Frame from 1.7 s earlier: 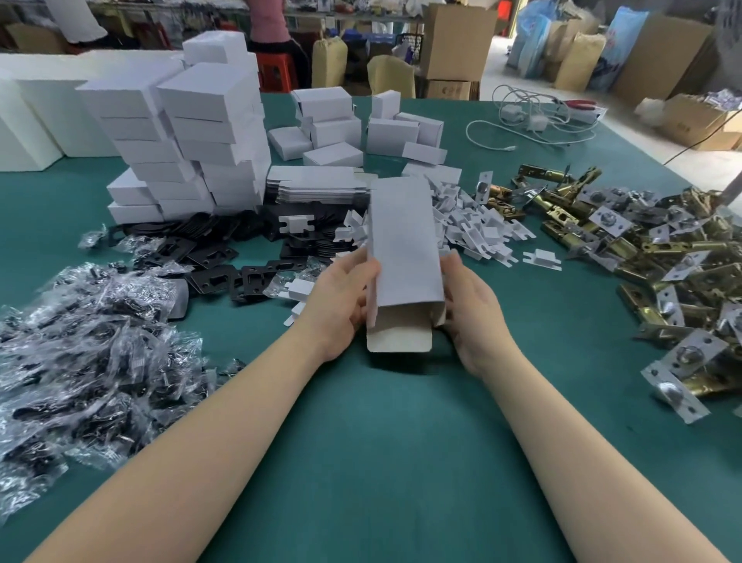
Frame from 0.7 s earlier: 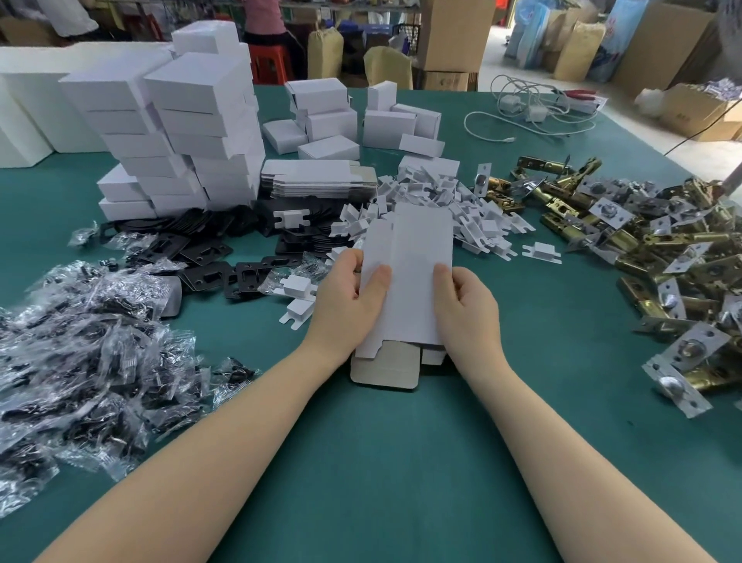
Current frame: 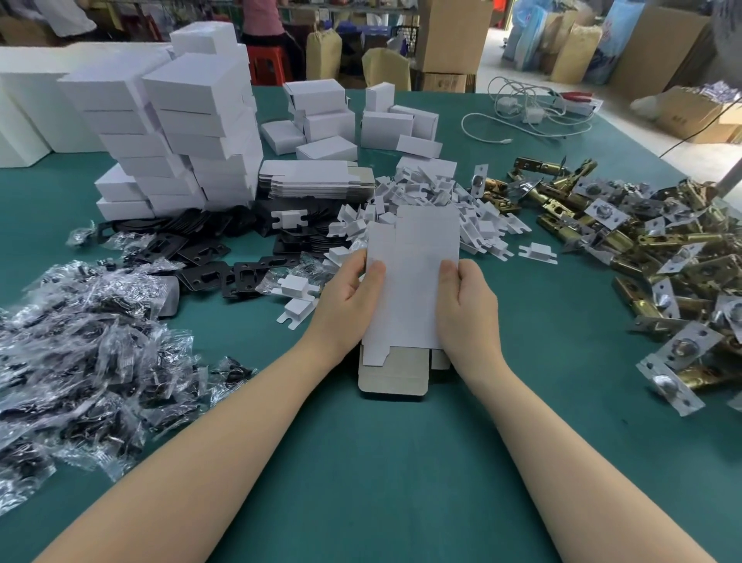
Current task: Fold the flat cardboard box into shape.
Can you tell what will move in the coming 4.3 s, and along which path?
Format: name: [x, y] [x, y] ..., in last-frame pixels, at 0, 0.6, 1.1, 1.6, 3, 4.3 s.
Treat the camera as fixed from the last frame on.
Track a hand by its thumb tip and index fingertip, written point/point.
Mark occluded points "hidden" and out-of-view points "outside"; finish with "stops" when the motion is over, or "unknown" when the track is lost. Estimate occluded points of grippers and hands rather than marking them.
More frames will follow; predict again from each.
white cardboard box: [409, 294] [423, 264] [396, 239] [410, 261] [409, 258] [403, 264]
left hand: [380, 261]/[390, 269] [382, 266]/[376, 237] [386, 277]/[362, 229] [372, 261]/[393, 241] [394, 270]/[398, 265] [420, 308]/[417, 246]
right hand: [448, 259]/[447, 292] [454, 255]/[450, 255] [415, 290]/[433, 239] [441, 271]/[434, 246] [432, 268]/[441, 258] [450, 258]/[469, 220]

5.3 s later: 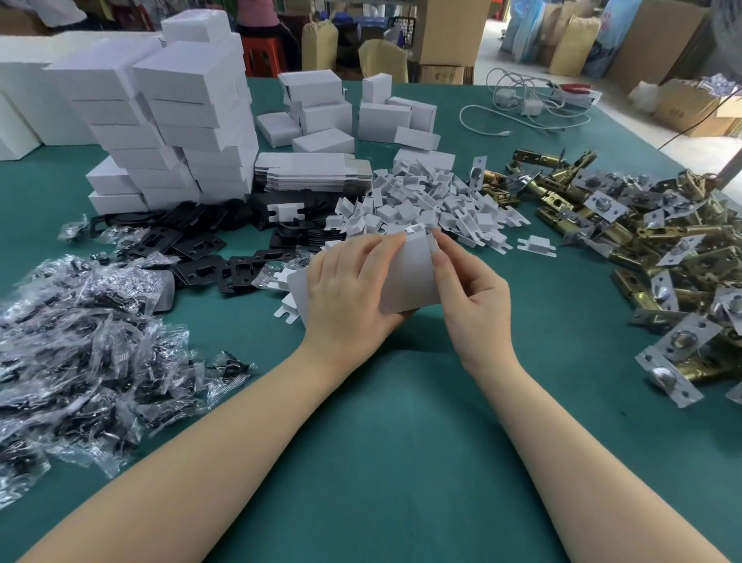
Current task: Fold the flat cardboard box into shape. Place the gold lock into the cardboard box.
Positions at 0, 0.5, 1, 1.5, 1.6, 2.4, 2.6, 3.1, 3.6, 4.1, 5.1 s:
white cardboard box: [377, 276] [373, 273] [369, 273] [477, 265] [476, 285] [417, 257] stops
gold lock latch: [634, 293] [634, 293] [634, 293] [634, 293] [634, 293] [634, 293] [634, 293] [591, 250] [543, 204] [425, 196] [402, 240]
left hand: [402, 302]/[389, 235] [411, 297]/[381, 226] [416, 286]/[371, 223] [448, 345]/[438, 243] [437, 315]/[435, 246] [414, 295]/[403, 260] [412, 291]/[401, 248] [404, 276]/[403, 254] [403, 277]/[401, 251] [409, 285]/[392, 266] [409, 283]/[392, 267]
right hand: [434, 253]/[432, 233] [431, 257]/[431, 230] [402, 277]/[412, 228] [509, 241]/[498, 245] [489, 241]/[472, 257] [418, 269]/[430, 248] [526, 226]/[539, 215] [616, 283]/[624, 284] [567, 189]/[586, 184] [441, 165]/[452, 151] [414, 232]/[422, 235]

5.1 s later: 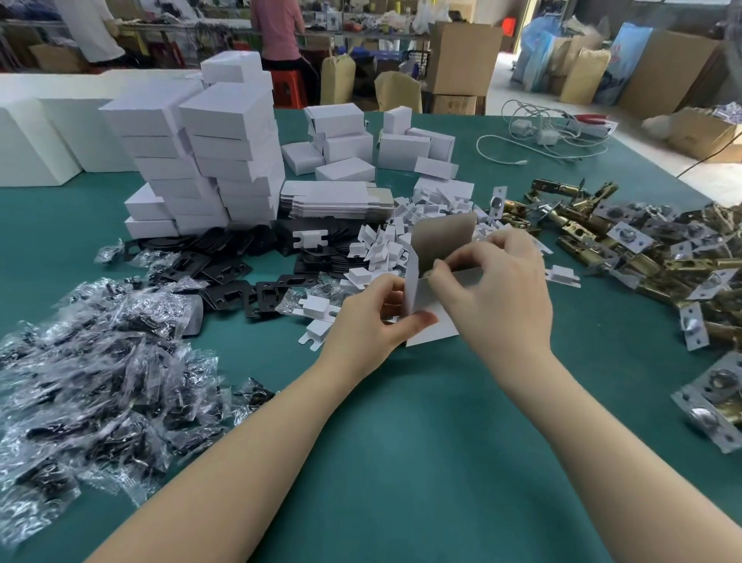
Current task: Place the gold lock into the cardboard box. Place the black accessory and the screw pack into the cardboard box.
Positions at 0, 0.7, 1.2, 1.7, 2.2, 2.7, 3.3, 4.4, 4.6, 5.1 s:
white cardboard box: [438, 290] [422, 289] stops
small white plastic insert: hidden hidden hidden [512, 195] [439, 242] [451, 253] hidden hidden hidden hidden
left hand: [434, 313]/[417, 296] [419, 297]/[407, 278] [424, 303]/[403, 283] [424, 300]/[411, 274] [425, 306]/[416, 277] [425, 313]/[418, 285] [357, 219]/[354, 202] [250, 251]/[241, 234] [231, 251]/[225, 244] [299, 207]/[309, 215]
right hand: [441, 263]/[448, 266] [453, 272]/[454, 260] [487, 294]/[466, 277] [509, 199]/[521, 169] [440, 252]/[436, 224] [449, 260]/[440, 246] [415, 323]/[429, 291] [415, 316]/[428, 298] stops

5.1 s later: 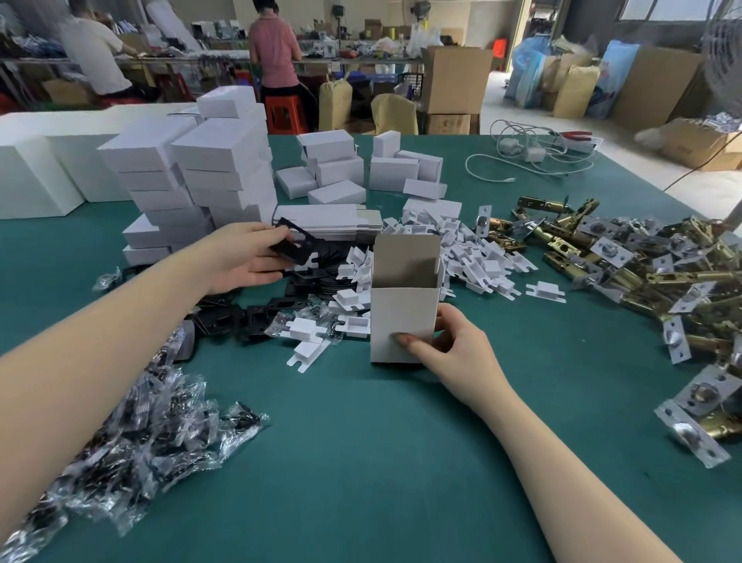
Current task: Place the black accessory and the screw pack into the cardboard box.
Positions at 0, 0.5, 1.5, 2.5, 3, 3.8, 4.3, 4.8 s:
black strike plate: [296, 240] [318, 275] [404, 201] [412, 278] hidden hidden hidden hidden
left hand: [287, 233]/[297, 240] [317, 284]/[320, 259] [391, 222]/[393, 199] [405, 268]/[411, 271] [401, 265]/[412, 265] [397, 325]/[398, 303] [191, 343]/[162, 323] [190, 310]/[208, 282]
right hand: [399, 336]/[410, 315] [399, 336]/[410, 315] [406, 326]/[410, 313] [407, 325]/[411, 309] [407, 323]/[412, 307] [413, 324]/[415, 303] [410, 326]/[419, 296] [410, 327]/[416, 301]

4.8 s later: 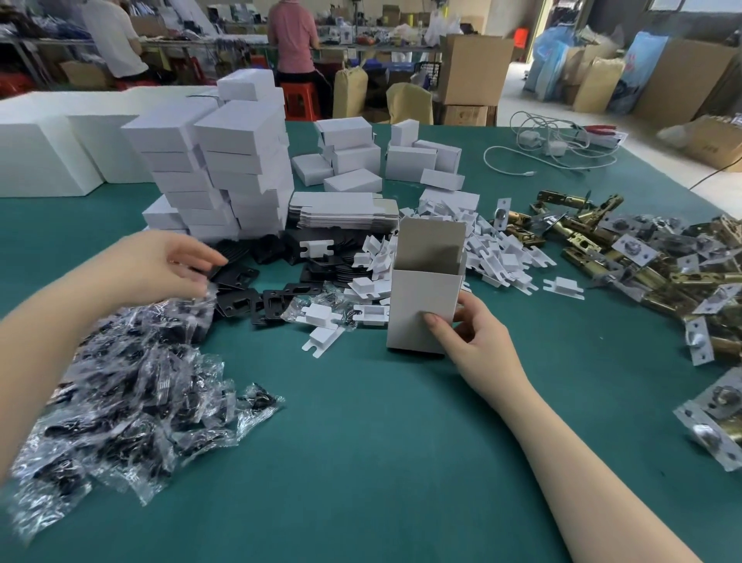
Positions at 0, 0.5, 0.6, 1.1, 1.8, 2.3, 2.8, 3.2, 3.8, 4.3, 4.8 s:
white cardboard box: [424, 294] [425, 294] [425, 294] [426, 301] [431, 298] [430, 295] [425, 309] stops
clear plastic screw pack: hidden [241, 306] [269, 301] [448, 274] hidden hidden hidden hidden hidden hidden hidden
left hand: [209, 291]/[227, 264] [241, 314]/[254, 295] [287, 282]/[294, 262] [451, 260]/[456, 258] [424, 262]/[449, 253] [401, 272]/[399, 247] [396, 279]/[417, 280] [402, 273]/[405, 237] [407, 282]/[410, 266] [410, 281]/[415, 269] [409, 287]/[418, 280]
right hand: [426, 316]/[433, 291] [426, 316]/[434, 291] [426, 316]/[435, 291] [424, 322]/[431, 296] [426, 318]/[431, 292] [430, 314]/[430, 284] [455, 292]/[443, 282] [454, 270]/[454, 248] [446, 282]/[454, 265] [446, 282]/[451, 272] [447, 290]/[450, 284]

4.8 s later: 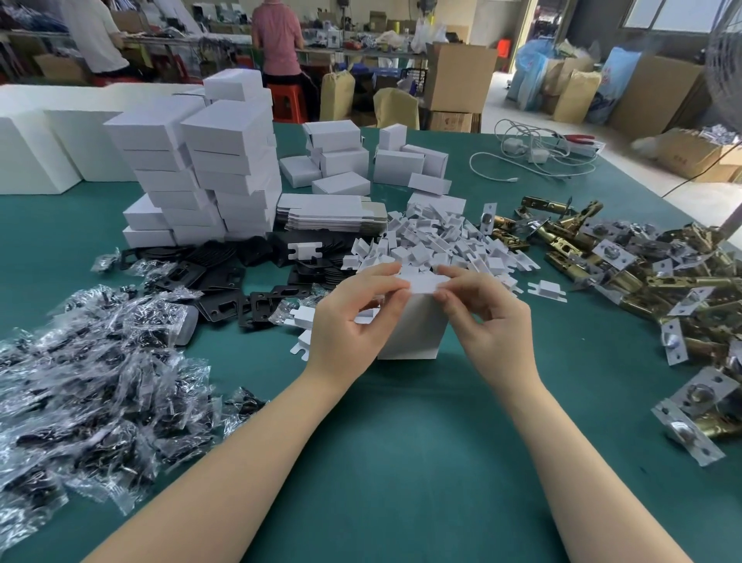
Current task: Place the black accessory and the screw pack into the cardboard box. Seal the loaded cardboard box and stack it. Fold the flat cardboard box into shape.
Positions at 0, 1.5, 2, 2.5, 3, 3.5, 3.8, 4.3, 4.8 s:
white cardboard box: [414, 313] [70, 167] [135, 195] [133, 197] stops
flat white cardboard box: [329, 203] [329, 203] [329, 203] [329, 203] [329, 207] [381, 176] [415, 275] [421, 278] [418, 284]
left hand: [399, 289]/[408, 282] [78, 182]/[70, 190] [126, 198]/[118, 202] outside [326, 220]/[333, 207] [349, 175]/[357, 183] [393, 286]/[399, 265] [401, 320]/[399, 263] [400, 326]/[407, 265]
right hand: [437, 293]/[440, 287] [414, 340]/[408, 318] [416, 339]/[408, 327] [413, 339]/[406, 331] [411, 339]/[403, 333] [414, 315]/[412, 300] [431, 317]/[450, 276] [431, 323]/[459, 276] [422, 325]/[454, 277]

